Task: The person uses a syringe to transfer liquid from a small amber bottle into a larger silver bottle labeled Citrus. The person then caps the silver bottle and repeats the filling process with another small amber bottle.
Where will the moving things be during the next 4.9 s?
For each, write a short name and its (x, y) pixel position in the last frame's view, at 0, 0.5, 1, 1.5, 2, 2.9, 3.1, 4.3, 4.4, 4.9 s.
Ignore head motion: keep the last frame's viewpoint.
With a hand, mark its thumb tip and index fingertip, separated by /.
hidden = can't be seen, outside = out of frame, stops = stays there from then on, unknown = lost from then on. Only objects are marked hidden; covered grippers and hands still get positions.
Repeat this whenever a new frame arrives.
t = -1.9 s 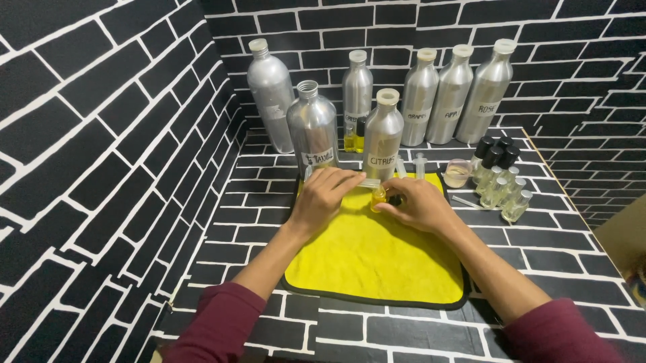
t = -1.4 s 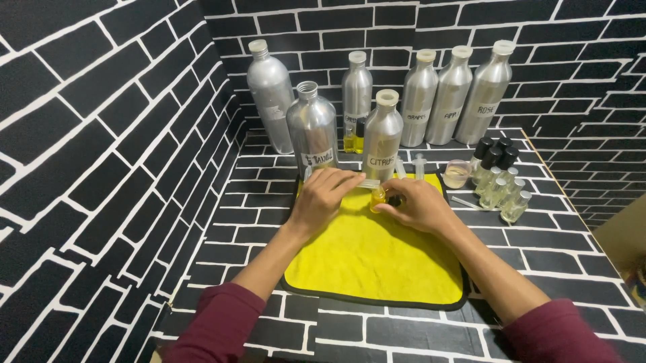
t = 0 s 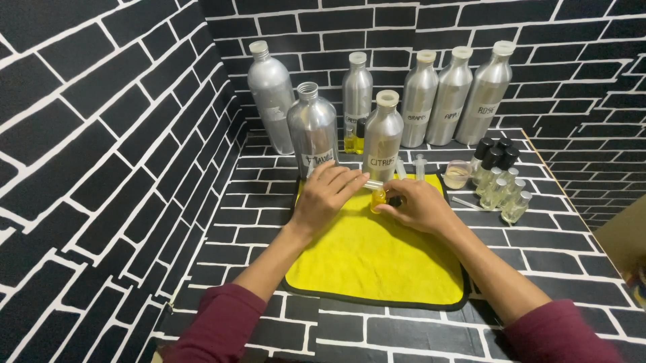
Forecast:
clear plastic measuring cylinder: (368, 184) (371, 182) (371, 182) (369, 180) (369, 182) (369, 183) (366, 172) (341, 174) stops
left hand: (355, 183)/(368, 177) (360, 181)/(371, 173) (357, 179)/(372, 173) (356, 175)/(372, 165) (355, 178)/(369, 169) (354, 178)/(369, 172) (354, 180)/(362, 162) (325, 168)/(312, 188) (324, 173)/(311, 190) (328, 190)/(308, 193)
right hand: (375, 209)/(381, 194) (376, 209)/(381, 195) (376, 210)/(381, 196) (377, 208)/(380, 196) (378, 208)/(381, 195) (378, 208)/(380, 196) (378, 208)/(380, 195) (402, 183)/(399, 178) (402, 182)/(401, 179) (409, 188)/(413, 188)

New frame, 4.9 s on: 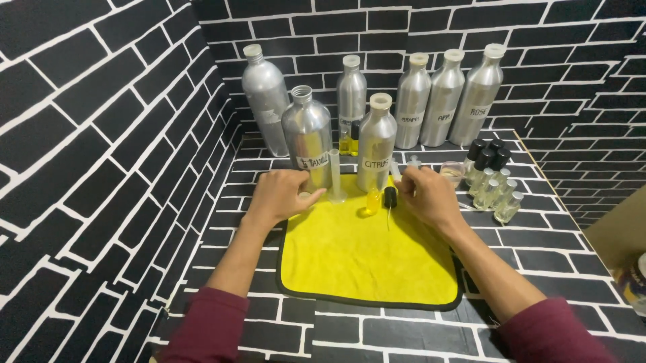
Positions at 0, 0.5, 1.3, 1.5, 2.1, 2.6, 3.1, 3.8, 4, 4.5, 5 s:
white screw cap: (304, 197) (310, 192) (302, 88) stops
left hand: (323, 192)/(303, 196) (321, 197)/(308, 194) (308, 80)/(306, 76) (311, 89)/(307, 85) (310, 86)/(308, 77) (315, 80)/(312, 74) (311, 79)/(301, 77) (311, 82)/(288, 72) (287, 80)/(303, 80) (318, 82)/(291, 73) (308, 81)/(296, 82)

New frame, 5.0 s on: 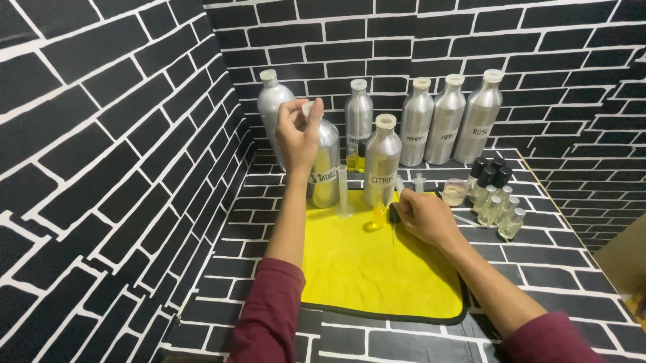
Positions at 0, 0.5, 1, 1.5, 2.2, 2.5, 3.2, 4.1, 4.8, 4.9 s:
clear plastic syringe: (400, 185) (400, 185) (400, 185) (400, 185) (400, 185) (400, 185) (400, 185) (407, 191) (414, 173) (419, 169)
left hand: (319, 101)/(307, 102) (303, 102)/(309, 102) (313, 102)/(312, 102) (314, 103)/(308, 104) (316, 103)/(309, 104) (315, 108)/(309, 102) (359, 184)/(343, 154) (381, 229)/(379, 208) (380, 231)/(378, 213) (380, 231)/(378, 213)
right hand: (401, 211)/(410, 212) (401, 210)/(410, 212) (399, 210)/(409, 212) (400, 210)/(409, 213) (399, 210)/(408, 213) (402, 211)/(410, 213) (408, 209)/(409, 209) (413, 196)/(411, 182) (406, 182)/(420, 155) (413, 170)/(427, 144)

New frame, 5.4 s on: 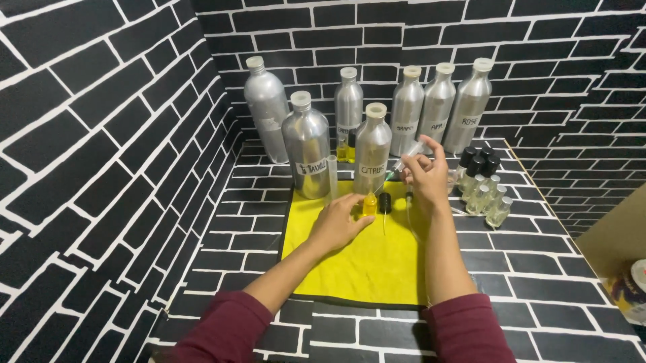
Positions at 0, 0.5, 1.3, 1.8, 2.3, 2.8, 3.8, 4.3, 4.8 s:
clear plastic syringe: (407, 158) (411, 158) (398, 169) (389, 169) (391, 170) (393, 171) (391, 175) (389, 187) (391, 186)
left hand: (371, 222)/(369, 204) (374, 220)/(371, 202) (377, 217)/(372, 199) (376, 211)/(372, 202) (376, 219)/(372, 199) (377, 211)/(379, 196) (381, 205)/(380, 199) (379, 219)/(378, 197) (378, 217)/(378, 197)
right hand: (404, 157)/(422, 137) (406, 158)/(429, 133) (410, 151)/(414, 140) (400, 143)/(395, 142) (403, 147)/(399, 146) (407, 147)/(402, 146) (414, 144)/(406, 142) (420, 146)/(407, 138) (420, 148)/(406, 137)

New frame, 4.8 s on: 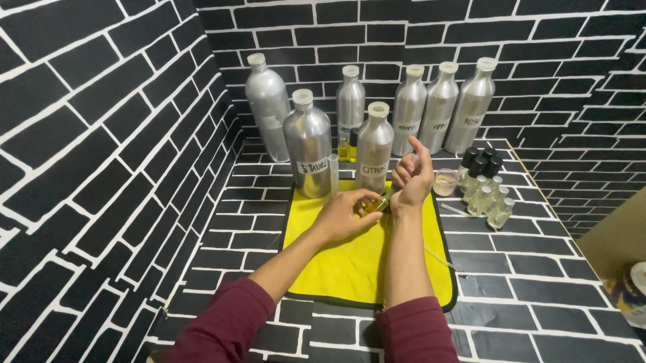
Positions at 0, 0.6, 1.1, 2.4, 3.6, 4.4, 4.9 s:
clear plastic syringe: (394, 187) (398, 177) (394, 185) (399, 175) stops
right hand: (424, 149)/(410, 138) (423, 147)/(412, 140) (428, 148)/(417, 138) (419, 151)/(419, 135) (415, 158)/(408, 146) (411, 156)/(416, 133) (410, 155)/(419, 132)

